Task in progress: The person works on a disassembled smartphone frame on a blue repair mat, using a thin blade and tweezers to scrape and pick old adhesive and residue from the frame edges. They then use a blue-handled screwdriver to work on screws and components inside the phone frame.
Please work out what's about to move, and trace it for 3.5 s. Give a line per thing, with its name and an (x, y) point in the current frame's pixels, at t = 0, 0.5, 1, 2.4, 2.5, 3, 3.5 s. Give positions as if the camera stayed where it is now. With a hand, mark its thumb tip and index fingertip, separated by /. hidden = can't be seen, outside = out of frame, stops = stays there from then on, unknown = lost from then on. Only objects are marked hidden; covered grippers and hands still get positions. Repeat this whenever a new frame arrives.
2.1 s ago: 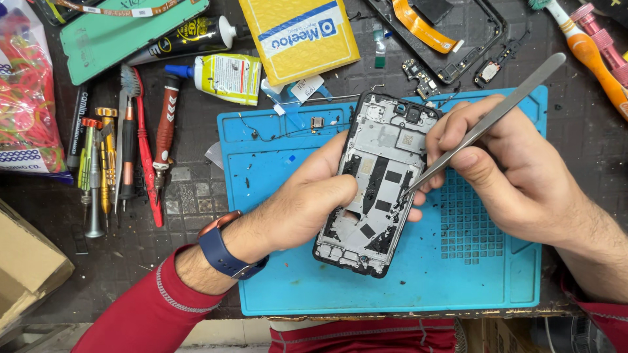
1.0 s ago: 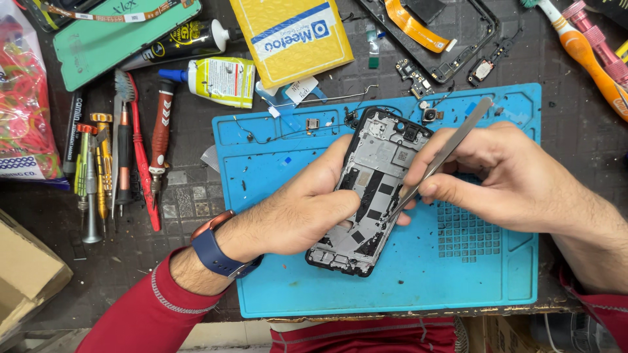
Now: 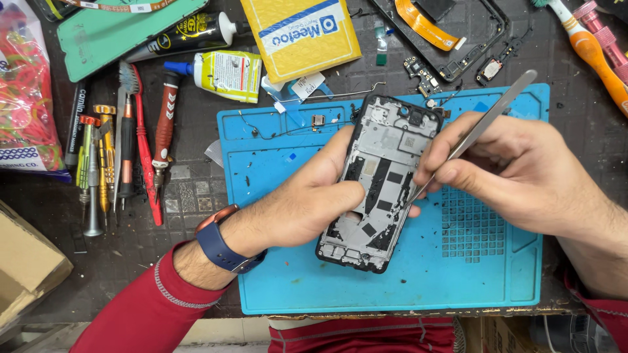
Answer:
disassembled smartphone frame: (379, 184) (379, 190) (381, 190) (410, 206) (416, 207) (416, 202) (412, 197)
long steel tweezers: (471, 137) (471, 141) (477, 131) (535, 155) stops
left hand: (363, 187)/(399, 129) (360, 191)/(396, 131) (361, 190)/(389, 132) (367, 204)/(411, 167) (370, 205)/(413, 165) (370, 199)/(410, 165) (374, 193)/(404, 173)
right hand: (443, 173)/(431, 165) (458, 167)/(458, 137) (468, 153)/(474, 125) outside outside outside outside

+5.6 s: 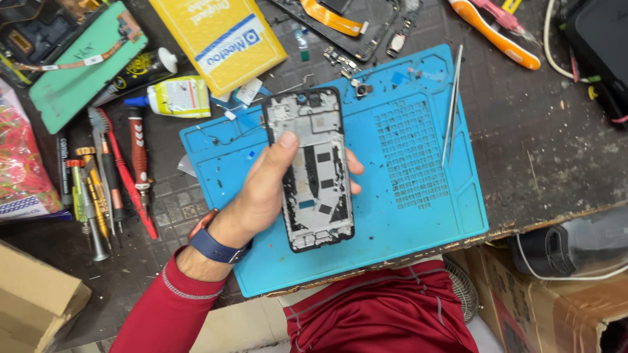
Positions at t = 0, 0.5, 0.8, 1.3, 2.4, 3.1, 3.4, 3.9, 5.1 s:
disassembled smartphone frame: (312, 171) (316, 169) (316, 166) (318, 164) (308, 165) (353, 169) (354, 170) (355, 176) (356, 176)
blue-handled electric screwdriver tool: hidden (577, 133) (584, 123) (584, 123) (576, 175) (440, 204) (415, 201) (406, 202) (406, 201)
left hand: (286, 130)/(347, 155) (298, 130)/(349, 144) (302, 131)/(348, 142) (308, 131)/(344, 140) (251, 132)/(344, 146) (296, 134)/(383, 128) (304, 131)/(381, 124) (307, 135)/(380, 127) (309, 130)/(384, 125)
right hand: (566, 151)/(601, 119) (567, 144)/(593, 117) (562, 143)/(588, 112) (564, 142)/(596, 112) (549, 160)/(605, 138) (430, 209)/(438, 171) (411, 209)/(410, 169) (402, 211)/(400, 175) (406, 208)/(402, 176)

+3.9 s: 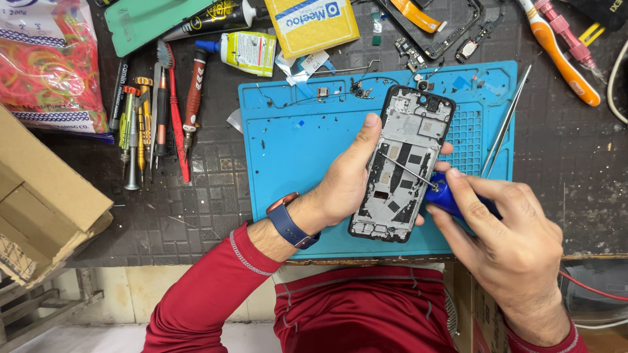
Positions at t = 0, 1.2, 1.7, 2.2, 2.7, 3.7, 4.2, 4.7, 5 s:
disassembled smartphone frame: (401, 165) (402, 165) (401, 165) (399, 164) (398, 163) (396, 161) (396, 160) (388, 150) (386, 147)
blue-handled electric screwdriver tool: (454, 196) (453, 196) (452, 197) (452, 196) (450, 196) (449, 198) (445, 199) (442, 190) (438, 189)
left hand: (368, 113)/(436, 124) (370, 109)/(440, 123) (367, 111)/(435, 124) (366, 111)/(433, 121) (363, 109)/(434, 121) (360, 108)/(431, 118) (359, 107)/(430, 117) (345, 100)/(417, 108) (343, 98)/(413, 105)
right hand: (437, 208)/(451, 171) (441, 207)/(451, 173) (440, 210)/(449, 174) (445, 206)/(450, 174) (443, 207)/(448, 175) (440, 209)/(446, 176) (435, 212)/(441, 178) (435, 202)/(437, 168) (431, 201)/(432, 167)

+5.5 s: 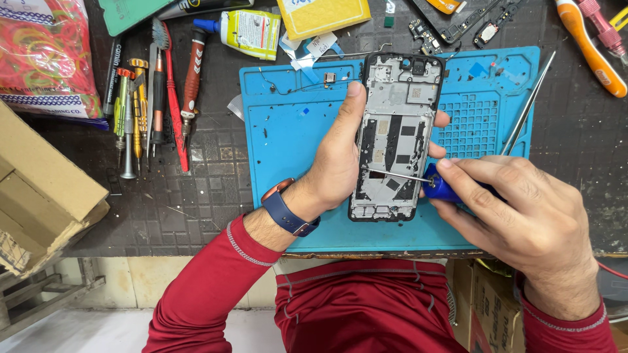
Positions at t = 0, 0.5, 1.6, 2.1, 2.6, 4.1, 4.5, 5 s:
disassembled smartphone frame: (396, 138) (396, 138) (395, 137) (395, 136) (394, 135) (391, 133) (396, 129) (408, 140)
blue-handled electric screwdriver tool: (450, 186) (450, 187) (450, 191) (449, 192) (447, 191) (452, 193) (492, 169) (475, 160)
right hand: (445, 200)/(444, 163) (444, 200)/(444, 164) (447, 204)/(442, 172) (444, 203)/(440, 170) (443, 202)/(439, 169) (448, 204)/(444, 171) (472, 171)/(491, 139) (460, 164)/(477, 132)

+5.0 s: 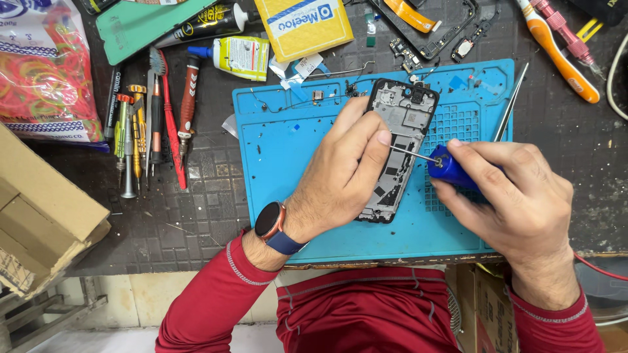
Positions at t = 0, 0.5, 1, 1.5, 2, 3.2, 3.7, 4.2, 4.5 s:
blue-handled electric screwdriver tool: (456, 169) (485, 182) (440, 202) (434, 204) stops
left hand: (387, 133)/(385, 137) (359, 113)/(363, 123) (374, 125)/(362, 85) (372, 125)/(364, 85) stops
right hand: (444, 173)/(455, 142) (467, 183)/(482, 154) (431, 213)/(431, 181) (429, 211)/(424, 183) (429, 215)/(422, 186) (427, 213)/(420, 185) stops

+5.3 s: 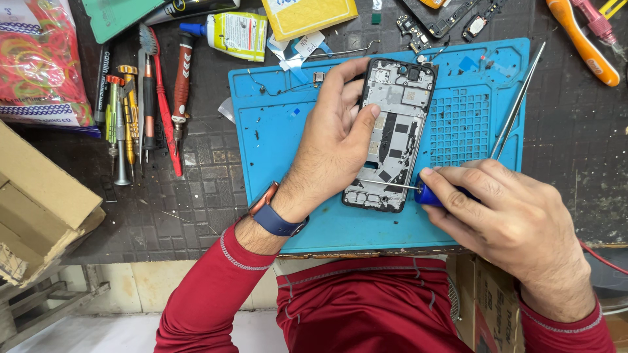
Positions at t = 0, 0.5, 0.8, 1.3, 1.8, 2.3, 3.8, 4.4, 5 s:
disassembled smartphone frame: (389, 135) (389, 135) (391, 131) (391, 132) (389, 137) (406, 144) stops
blue-handled electric screwdriver tool: (440, 193) (440, 193) (440, 194) (451, 189) (475, 177) (469, 172) (489, 194) (610, 216) (597, 227)
left hand: (375, 109)/(370, 63) (376, 108)/(370, 61) (374, 103)/(377, 66) (360, 99)/(379, 66) (359, 88)/(372, 100) (392, 123)/(389, 120) (398, 184)/(393, 169) (302, 140)/(289, 140) (416, 290)/(424, 248)
right hand: (431, 204)/(423, 173) (431, 205)/(423, 175) (430, 206)/(423, 174) (440, 199)/(442, 162) (453, 181)/(471, 141) (448, 177)/(466, 137) (469, 203)/(477, 166) (560, 226)/(590, 182) (560, 222)/(601, 192)

